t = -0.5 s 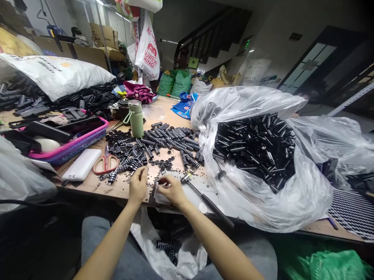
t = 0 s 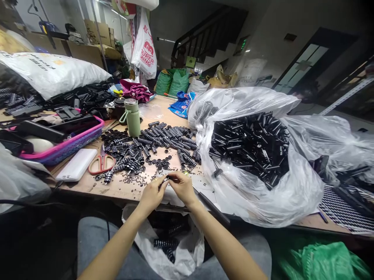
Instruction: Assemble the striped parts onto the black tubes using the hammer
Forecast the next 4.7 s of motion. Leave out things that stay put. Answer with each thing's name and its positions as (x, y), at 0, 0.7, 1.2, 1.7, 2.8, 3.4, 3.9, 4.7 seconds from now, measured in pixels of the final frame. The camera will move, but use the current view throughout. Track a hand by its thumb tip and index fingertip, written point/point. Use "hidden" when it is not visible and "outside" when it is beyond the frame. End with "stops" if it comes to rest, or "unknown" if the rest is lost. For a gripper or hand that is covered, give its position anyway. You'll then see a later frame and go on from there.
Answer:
hammer with black handle: (209, 205) (209, 205) (209, 205) (209, 205) (209, 205) (209, 205) (209, 205) (203, 193)
black-and-white striped part: (166, 180) (170, 175) (176, 177) (176, 179) (179, 177) (176, 191) (173, 195) (172, 187)
black plastic tube: (217, 173) (217, 173) (217, 173) (218, 175) (195, 186) (190, 192) (177, 192) (174, 185)
left hand: (167, 182)/(169, 175) (172, 176)/(173, 170) (179, 179)/(180, 170) (182, 179)/(181, 174) (190, 177)/(187, 178) (182, 178)/(185, 174) (178, 177)/(181, 175) (169, 191)/(174, 184)
right hand: (170, 180)/(167, 176) (177, 171)/(176, 168) (186, 180)/(180, 172) (211, 182)/(217, 166) (196, 180)/(192, 170) (184, 210)/(191, 169) (173, 211)/(180, 174) (199, 189)/(202, 194)

